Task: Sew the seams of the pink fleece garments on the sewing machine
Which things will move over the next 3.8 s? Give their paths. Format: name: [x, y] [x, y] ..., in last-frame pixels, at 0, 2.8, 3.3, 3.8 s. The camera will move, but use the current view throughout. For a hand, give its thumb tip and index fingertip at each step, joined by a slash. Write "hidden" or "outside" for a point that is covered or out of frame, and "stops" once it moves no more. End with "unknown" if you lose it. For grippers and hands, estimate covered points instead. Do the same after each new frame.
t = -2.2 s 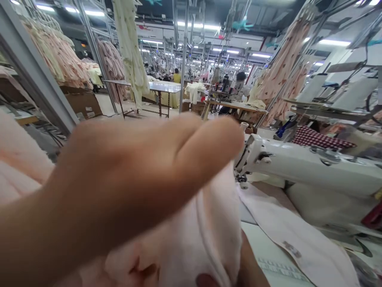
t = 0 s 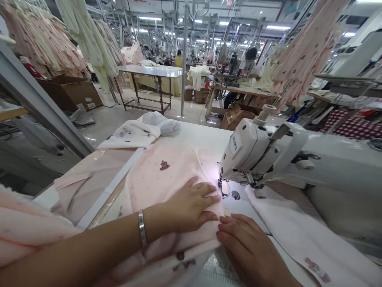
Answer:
pink fleece garment with bear print: [167, 195] [148, 191] [152, 190] [152, 190]
left hand: [218, 217]/[222, 199] [186, 199]/[190, 190] [208, 192]/[204, 191] [205, 196]/[200, 197]

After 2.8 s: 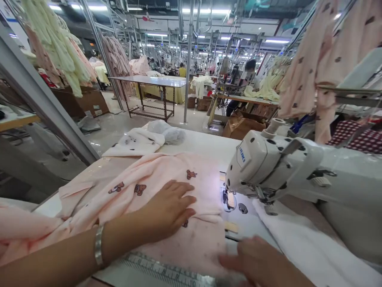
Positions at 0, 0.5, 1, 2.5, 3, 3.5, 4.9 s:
pink fleece garment with bear print: [152, 203] [156, 201] [156, 202] [158, 201] [161, 190] [164, 180] [167, 239]
left hand: [191, 213]/[195, 203] [213, 205]/[209, 204] [211, 210]/[205, 211] [222, 240]/[228, 225] [220, 226]/[227, 209] [200, 216]/[207, 199] [225, 225]/[224, 211]

